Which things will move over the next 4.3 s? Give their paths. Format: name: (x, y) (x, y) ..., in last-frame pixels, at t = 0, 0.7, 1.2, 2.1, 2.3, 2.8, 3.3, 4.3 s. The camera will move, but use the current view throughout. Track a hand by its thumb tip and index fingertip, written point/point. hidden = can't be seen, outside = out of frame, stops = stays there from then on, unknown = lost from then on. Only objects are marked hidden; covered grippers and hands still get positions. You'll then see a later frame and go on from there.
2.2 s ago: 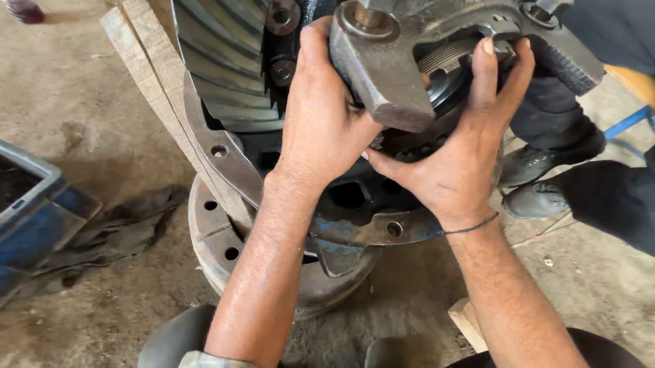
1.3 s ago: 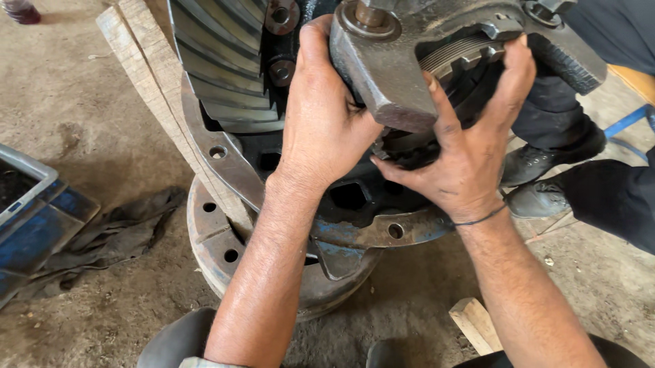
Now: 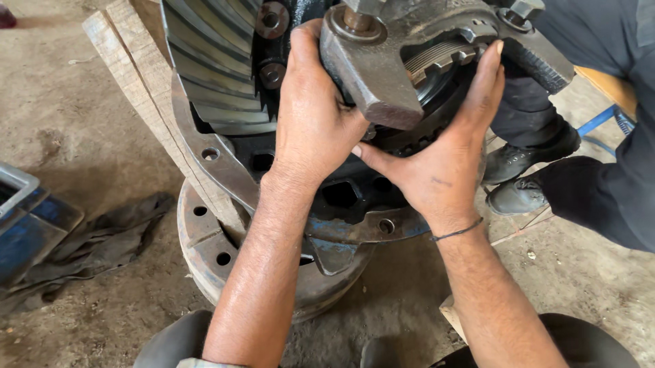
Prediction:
notched threaded adjuster ring: (432, 97) (439, 96) (449, 93) (467, 82) (470, 72) (477, 65) (478, 71) (434, 107)
cast steel bearing cap: (430, 22) (435, 24) (439, 19) (428, 26) (416, 44) (424, 55) (426, 46) (429, 29)
left hand: (389, 84)/(329, 23) (388, 92)/(326, 19) (374, 95)/(330, 16) (408, 96)/(332, 12) (400, 100)/(339, 18) (397, 98)/(375, 38) unknown
right hand: (357, 156)/(496, 64) (364, 150)/(505, 68) (367, 147)/(509, 64) (388, 122)/(510, 55) (391, 122)/(512, 56) (399, 118)/(521, 49) (392, 123)/(493, 54) (458, 92)/(476, 96)

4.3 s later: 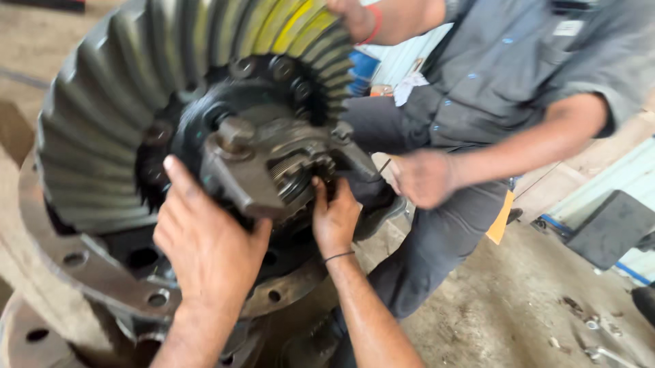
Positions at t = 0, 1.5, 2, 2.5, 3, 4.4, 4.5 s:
cast steel bearing cap: (287, 143) (283, 140) (246, 182) (282, 157) (282, 167) (283, 164) (282, 161)
large hex bolt: (235, 133) (235, 133) (227, 120) (235, 127) (244, 130) stops
left hand: (267, 218)/(164, 155) (256, 239)/(188, 158) (270, 212)/(192, 149) (268, 213)/(199, 162) stops
right hand: (317, 178)/(330, 180) (293, 165)/(279, 173) (212, 122)/(240, 119) (228, 145)/(227, 124) (224, 152)/(243, 133) (242, 147)/(252, 134) (246, 146)/(242, 135)

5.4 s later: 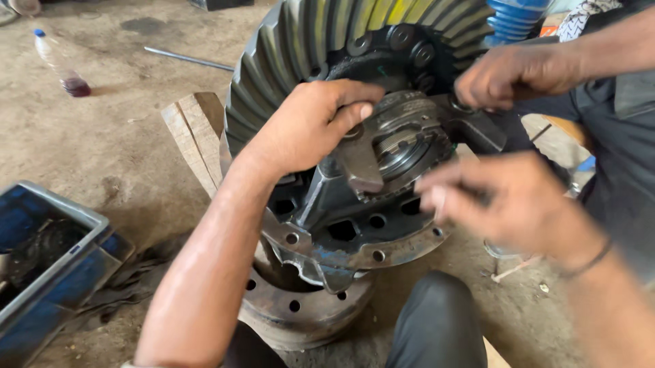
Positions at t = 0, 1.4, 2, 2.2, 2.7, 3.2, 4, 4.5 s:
large hex bolt: (348, 107) (325, 99) (320, 103) (318, 103) (320, 102) (329, 101) stops
left hand: (375, 114)/(377, 86) (362, 118)/(322, 102) (358, 117)/(314, 106) (336, 122)/(308, 110) (356, 103)/(316, 89) (357, 114)/(327, 103) (357, 114)/(314, 93) (379, 105)/(339, 74)
right hand: (438, 196)/(426, 183) (391, 236)/(386, 225) (392, 236)/(387, 225) (394, 234)/(388, 225) (393, 235)/(389, 225) (394, 233)/(390, 223) stops

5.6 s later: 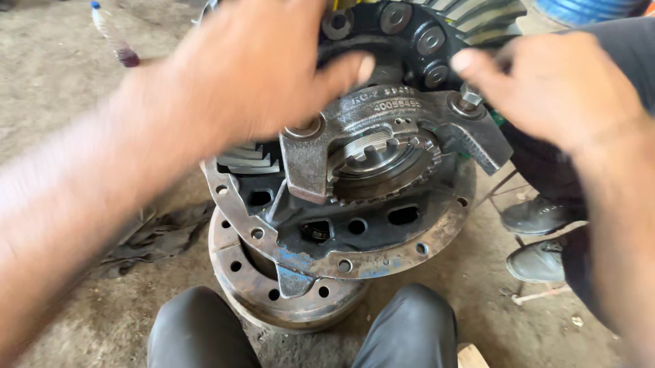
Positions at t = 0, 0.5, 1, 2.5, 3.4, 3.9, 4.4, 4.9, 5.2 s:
large hex bolt: (472, 94) (486, 90) (496, 85) (487, 92) (486, 89) (484, 92) (488, 92) (482, 90) (479, 93)
left hand: (359, 81)/(310, 33) (358, 162)/(292, 88) (358, 157)/(306, 89) (340, 185)/(272, 134) stops
right hand: (463, 67)/(501, 77) (475, 78)/(524, 107) (473, 83)/(510, 94) (461, 90)/(509, 103) (457, 105)/(494, 95) (460, 72)/(495, 96) (474, 77)/(502, 76) (462, 101)/(465, 89) (463, 88)/(469, 72)

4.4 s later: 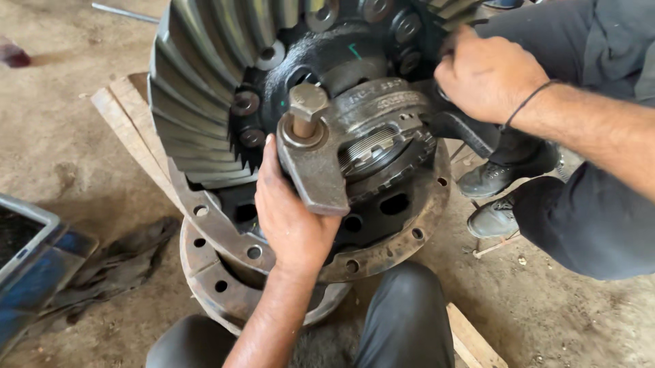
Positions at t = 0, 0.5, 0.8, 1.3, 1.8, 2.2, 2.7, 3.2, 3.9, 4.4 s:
large hex bolt: (307, 101) (307, 101) (307, 101) (307, 101) (307, 101) (307, 101) (307, 101) (307, 101) (307, 101) (300, 86)
large hex bolt: (457, 75) (455, 73) (454, 77) (449, 81) (449, 81) (435, 77) (422, 75) (418, 77) (421, 76) (440, 58)
left hand: (337, 185)/(266, 141) (340, 185)/(266, 141) (336, 186)/(264, 141) (331, 212)/(250, 148) (452, 103)/(460, 65) (464, 77)/(419, 70) (438, 80)/(417, 76) (432, 86)/(401, 77) (455, 63)/(420, 61) (325, 54)/(303, 57)
right hand: (444, 60)/(467, 58) (438, 85)/(438, 74) (439, 73)/(441, 56) (449, 70)/(432, 56) (476, 177)/(449, 175) (430, 176)/(412, 187) (431, 175)/(415, 187) (430, 176)/(415, 187) (452, 171)/(434, 179) (420, 19)/(412, 52)

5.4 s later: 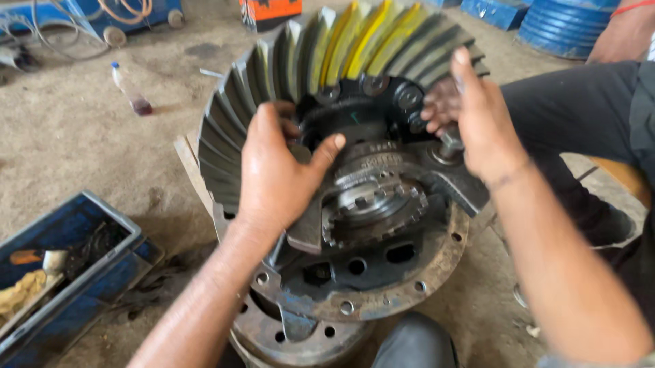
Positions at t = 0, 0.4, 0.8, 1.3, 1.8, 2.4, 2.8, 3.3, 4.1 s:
left hand: (342, 139)/(288, 101) (330, 163)/(290, 135) (318, 159)/(298, 127) (319, 174)/(294, 137) (319, 173)/(271, 150) (328, 181)/(293, 150) (312, 181)/(299, 157) (312, 181)/(300, 156) (309, 178)/(301, 142)
right hand: (468, 56)/(439, 105) (438, 73)/(422, 108) (471, 66)/(437, 105) (463, 59)/(428, 114) (453, 68)/(437, 111) (439, 140)/(463, 143) (432, 137)/(452, 123) (447, 140)/(454, 118) (440, 146)/(443, 125)

